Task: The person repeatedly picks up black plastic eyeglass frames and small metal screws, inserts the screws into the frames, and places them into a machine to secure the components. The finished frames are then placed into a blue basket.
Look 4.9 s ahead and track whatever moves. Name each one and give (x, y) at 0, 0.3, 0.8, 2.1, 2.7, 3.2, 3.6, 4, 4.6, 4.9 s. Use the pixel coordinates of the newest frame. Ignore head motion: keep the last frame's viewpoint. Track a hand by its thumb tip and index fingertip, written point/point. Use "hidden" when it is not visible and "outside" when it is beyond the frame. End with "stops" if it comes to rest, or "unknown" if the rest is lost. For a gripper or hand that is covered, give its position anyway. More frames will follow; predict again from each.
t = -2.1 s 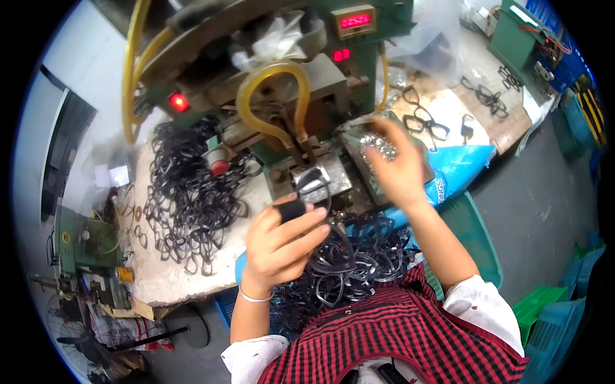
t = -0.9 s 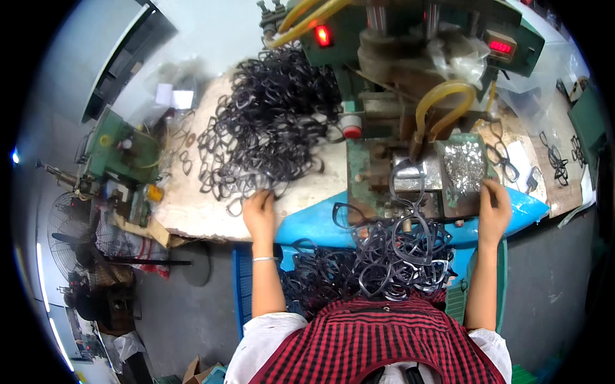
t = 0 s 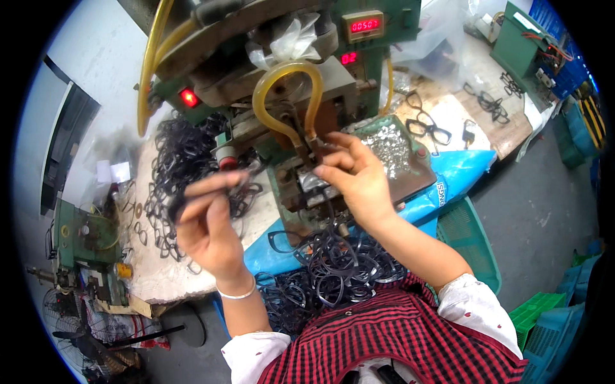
black plastic eyeglass frame: (211, 190) (294, 225) (331, 216) (327, 220) hidden hidden hidden hidden hidden hidden
black plastic eyeglass frame: hidden hidden hidden (205, 225) (225, 206) (327, 217) stops
black plastic eyeglass frame: hidden hidden hidden hidden hidden hidden hidden hidden (217, 222) (202, 210)
left hand: (217, 196)/(219, 183) (295, 222)/(296, 218) (334, 236)/(336, 213) (196, 224)/(198, 216) (235, 207)/(242, 196) (325, 232)/(334, 222) (196, 281)/(183, 271) (187, 247)/(184, 237) (200, 219)/(208, 209) (208, 217)/(208, 203)
right hand: (320, 171)/(327, 137) (337, 175)/(335, 138) (386, 170)/(391, 161) (353, 165)/(353, 147) (328, 187)/(336, 139) (394, 150)/(396, 137) (400, 150)/(400, 142) (388, 149)/(389, 144) (345, 161)/(345, 147) (329, 166)/(336, 141)

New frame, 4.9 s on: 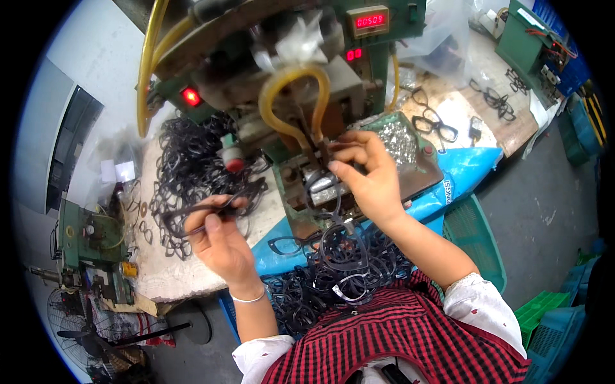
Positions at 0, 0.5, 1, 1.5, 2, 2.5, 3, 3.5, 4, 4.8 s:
black plastic eyeglass frame: (207, 211) (330, 214) (336, 218) (332, 220) (332, 220) (332, 220) hidden hidden hidden hidden
black plastic eyeglass frame: hidden hidden hidden hidden (173, 223) (246, 219) (329, 231) (207, 240) (208, 170) (327, 218)
left hand: (213, 218)/(212, 204) (329, 228)/(335, 219) (332, 242)/(337, 231) (214, 217)/(216, 209) (152, 221)/(170, 195) (233, 211)/(238, 200) (325, 237)/(336, 220) (217, 252)/(205, 223) (220, 171)/(219, 161) (338, 231)/(345, 216)
right hand: (334, 165)/(341, 140) (382, 155)/(383, 143) (407, 145)/(406, 140) (403, 155)/(403, 147) (411, 181)/(411, 175) (335, 167)/(341, 139) (322, 173)/(326, 138) (327, 170)/(325, 144) (323, 168)/(322, 139) (418, 140)/(419, 124)

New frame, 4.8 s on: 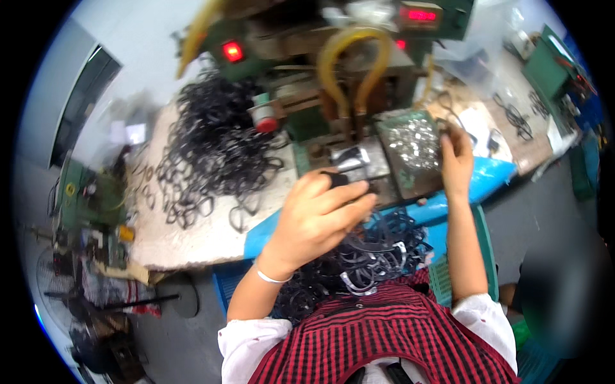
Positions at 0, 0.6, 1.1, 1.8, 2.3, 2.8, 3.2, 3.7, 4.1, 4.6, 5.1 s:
black plastic eyeglass frame: hidden hidden hidden (246, 184) (354, 205) (361, 203) (359, 204) (359, 204) (359, 204) hidden hidden
black plastic eyeglass frame: (243, 213) (243, 213) (243, 213) (243, 213) (243, 213) (243, 213) (245, 203) (232, 208) (295, 250) (287, 235) (363, 212)
left hand: (361, 215)/(372, 200) (215, 214)/(210, 208) (224, 182)/(223, 179) (246, 189)/(247, 199) (345, 219)/(356, 211) (364, 222)/(374, 208) (241, 204)/(235, 201) (214, 209)/(218, 211) (291, 257)/(301, 233) (265, 220)/(290, 234) (349, 177)/(366, 194)
right hand: (445, 142)/(448, 127) (427, 150)/(428, 145) (440, 164)/(441, 158) (369, 151)/(380, 124) (385, 153)/(386, 129) (426, 145)/(428, 141) (429, 143)/(429, 136) (455, 180)/(456, 174) (367, 146)/(374, 122) (362, 155)/(373, 120) (420, 150)/(423, 146)

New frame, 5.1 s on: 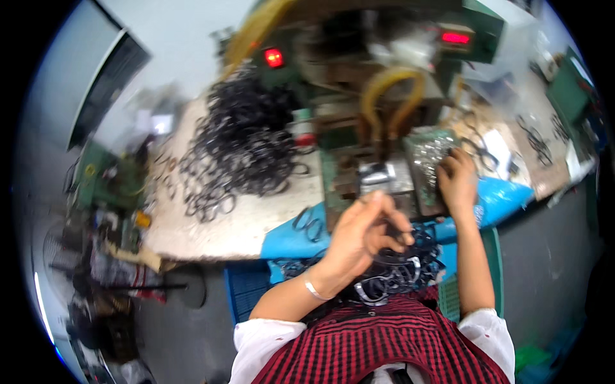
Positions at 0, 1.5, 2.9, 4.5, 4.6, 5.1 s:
black plastic eyeglass frame: hidden (268, 179) (387, 215) hidden hidden hidden
black plastic eyeglass frame: hidden hidden hidden (345, 287) (360, 267) (378, 215)
left hand: (373, 191)/(388, 209) (261, 175)/(269, 177) (297, 228)/(297, 223) (339, 303)/(331, 305) (348, 281)/(350, 282) (371, 229)/(383, 218)
right hand: (442, 168)/(445, 164) (396, 163)/(401, 143) (459, 168)/(459, 162) (387, 176)/(391, 146) (395, 174)/(396, 146) (446, 168)/(450, 162)

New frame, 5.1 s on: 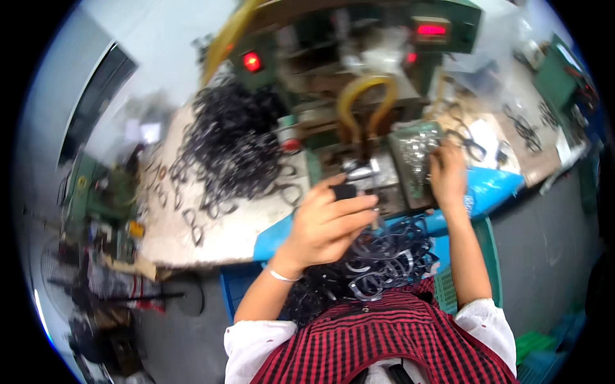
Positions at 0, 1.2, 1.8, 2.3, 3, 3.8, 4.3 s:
black plastic eyeglass frame: (193, 227) (195, 204) (269, 155) (370, 206) (367, 211) stops
black plastic eyeglass frame: hidden hidden hidden hidden hidden (225, 193) (318, 229)
left hand: (359, 224)/(370, 213) (199, 205)/(198, 206) (247, 175)/(251, 155) (360, 224)/(372, 211) (200, 244)/(193, 229) (217, 189)/(227, 184) (317, 235)/(320, 227)
right hand: (432, 159)/(436, 153) (432, 171)/(433, 163) (368, 160)/(380, 131) (437, 156)/(441, 133) (433, 159)/(431, 153) (414, 171)/(413, 162) (371, 160)/(385, 129)

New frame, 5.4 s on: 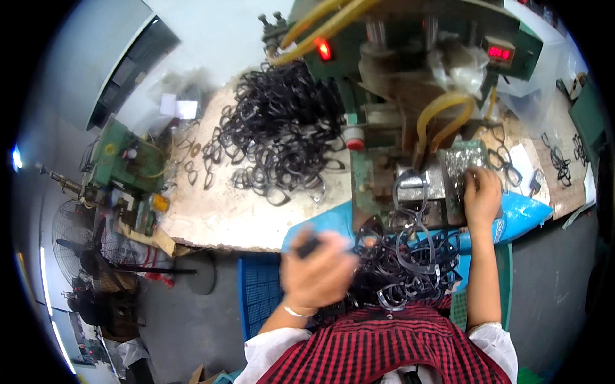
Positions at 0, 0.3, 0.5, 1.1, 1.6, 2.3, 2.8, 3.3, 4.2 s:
black plastic eyeglass frame: hidden hidden hidden (292, 192) (318, 221) (404, 219) (407, 221) (407, 221) hidden
black plastic eyeglass frame: hidden hidden hidden hidden hidden hidden (414, 210) (377, 231) (373, 256)
left hand: (341, 252)/(348, 245) (271, 171)/(276, 164) (277, 178)/(280, 174) (298, 183)/(304, 187) (348, 256)/(330, 243) (433, 262)/(416, 256) (212, 225)/(218, 212) (356, 243)/(347, 238) (401, 282)/(374, 276)
right hand: (472, 174)/(473, 172) (469, 167)/(470, 161) (481, 190)/(483, 185) (429, 168)/(440, 142) (416, 179)/(435, 142) (466, 179)/(472, 174) (484, 183)/(485, 179) (496, 203)/(498, 198) (415, 174)/(426, 145)

